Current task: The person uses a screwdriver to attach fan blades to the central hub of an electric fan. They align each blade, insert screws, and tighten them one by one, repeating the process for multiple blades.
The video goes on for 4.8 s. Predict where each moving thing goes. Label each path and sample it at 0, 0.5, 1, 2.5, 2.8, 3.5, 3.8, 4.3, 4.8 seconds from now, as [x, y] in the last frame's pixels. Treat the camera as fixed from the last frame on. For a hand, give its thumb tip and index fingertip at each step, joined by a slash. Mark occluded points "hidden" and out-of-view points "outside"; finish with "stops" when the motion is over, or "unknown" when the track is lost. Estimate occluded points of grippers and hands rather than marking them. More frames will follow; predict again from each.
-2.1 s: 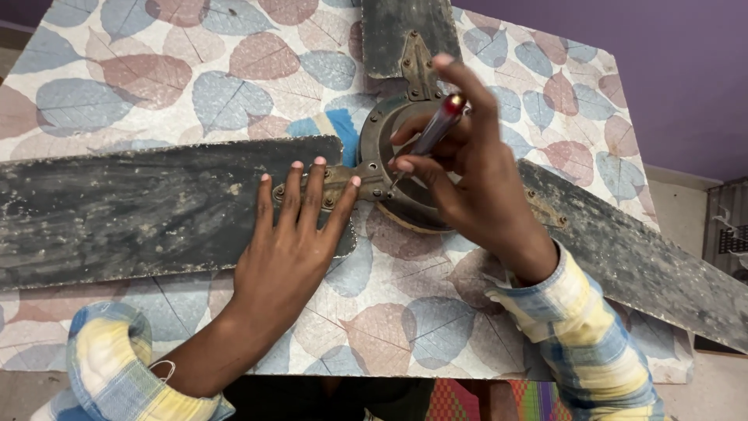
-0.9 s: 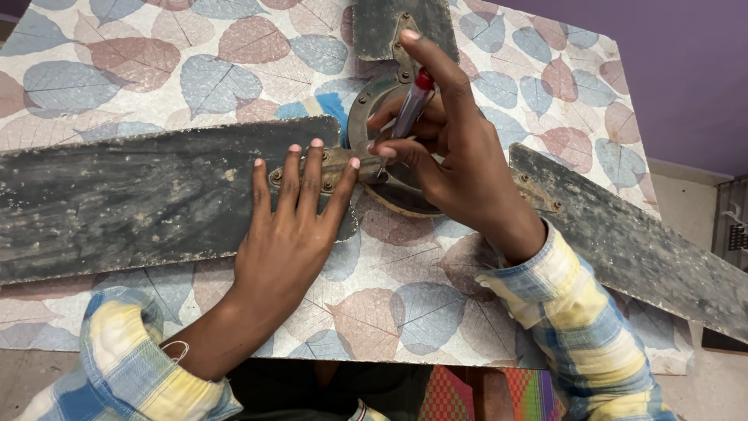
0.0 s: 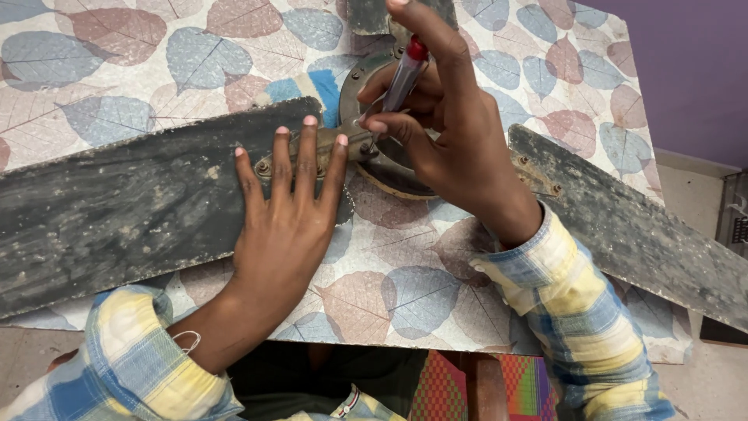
clear screwdriver with red cap: [399, 89] [400, 91] [393, 95] [385, 100] [392, 108] [397, 112] [390, 112] [392, 96] [385, 107]
worn dark grey fan blade: [140, 210] [128, 214] [134, 220] [140, 219] [142, 218] [147, 217] [149, 217] [154, 217] [159, 216]
left hand: [308, 203]/[337, 139] [310, 205]/[339, 137] [313, 204]/[338, 139] [328, 211]/[335, 142] [319, 214]/[332, 146] [319, 220]/[336, 147] [323, 219]/[341, 142] [338, 224]/[342, 135] [328, 211]/[340, 150]
right hand: [377, 110]/[401, 20] [377, 110]/[410, 21] [375, 111]/[400, 34] [367, 122]/[378, 36] [382, 119]/[398, 48] [392, 115]/[418, 62] [393, 118]/[406, 65] [408, 91]/[409, 39] [385, 121]/[412, 65]

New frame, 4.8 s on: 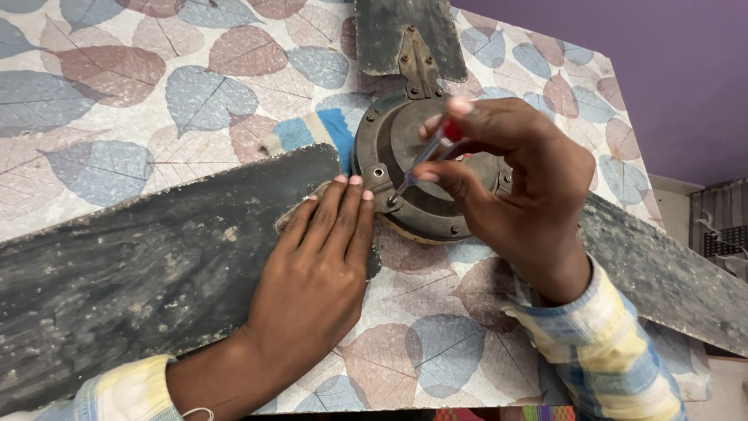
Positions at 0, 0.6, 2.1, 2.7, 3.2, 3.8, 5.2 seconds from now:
left hand: [346, 260]/[359, 195] [348, 262]/[364, 196] [352, 277]/[362, 199] [356, 282]/[362, 201] [351, 277]/[362, 200] [358, 280]/[364, 201] [358, 277]/[364, 200]
right hand: [423, 170]/[459, 115] [417, 167]/[465, 123] [451, 127]/[465, 94] [430, 150]/[447, 103] [419, 172]/[461, 132] [451, 148]/[486, 140] [422, 164]/[464, 109]

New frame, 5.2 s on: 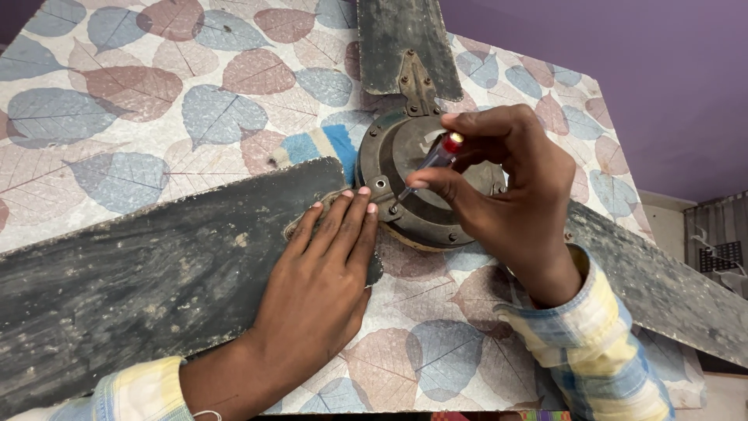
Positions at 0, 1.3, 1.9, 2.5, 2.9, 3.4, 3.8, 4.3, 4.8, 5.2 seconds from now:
worn dark grey fan blade: [161, 284] [163, 281] [165, 278] [169, 275] stops
right hand: [416, 171]/[454, 120] [420, 175]/[436, 114] [447, 142]/[474, 139] [446, 149]/[500, 142] [459, 144]/[477, 146] [434, 155]/[465, 124] [427, 170]/[476, 150] [427, 170]/[458, 140] [431, 169]/[454, 141] [433, 169]/[453, 139]

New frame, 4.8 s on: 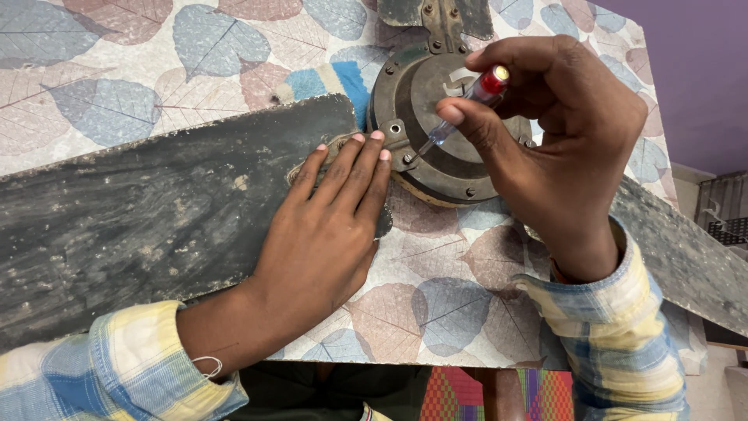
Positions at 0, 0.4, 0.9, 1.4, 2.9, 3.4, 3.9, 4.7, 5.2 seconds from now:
clear screwdriver with red cap: [457, 115] [457, 113] [456, 107] [446, 113] [442, 115] [440, 118] [433, 109] [439, 121] [439, 119]
worn dark grey fan blade: [165, 213] [164, 212] [162, 212] [164, 212] [161, 214] [153, 222] [151, 221] [155, 222] [159, 221]
right hand: [453, 105]/[484, 70] [456, 105]/[483, 67] [442, 103]/[493, 34] [467, 89]/[485, 64] [462, 100]/[485, 80] [453, 112]/[479, 85] [434, 111]/[446, 52] [425, 130]/[446, 76] [436, 117]/[441, 70]

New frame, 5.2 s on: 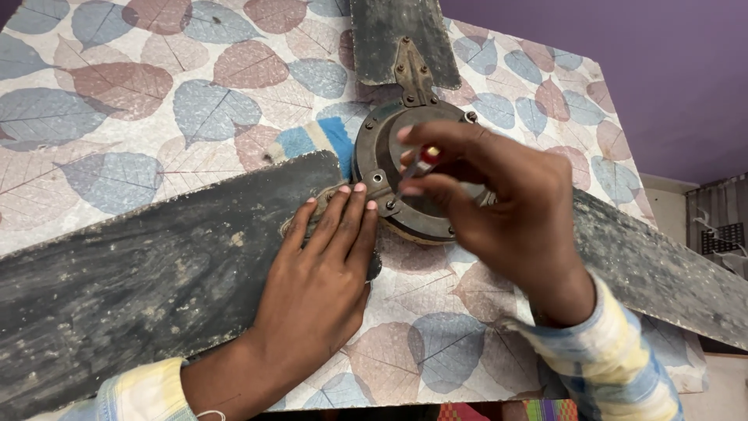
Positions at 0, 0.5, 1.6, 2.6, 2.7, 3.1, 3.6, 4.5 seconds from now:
clear screwdriver with red cap: [415, 171] [423, 156] [417, 171] [413, 162] [415, 163] [397, 183] [416, 167] [427, 147]
right hand: [413, 169]/[411, 130] [432, 152]/[426, 110] [410, 167]/[421, 119] [412, 167]/[412, 106] [417, 170]/[411, 107] [397, 187]/[382, 146] [425, 166]/[415, 135] [425, 154]/[429, 97]

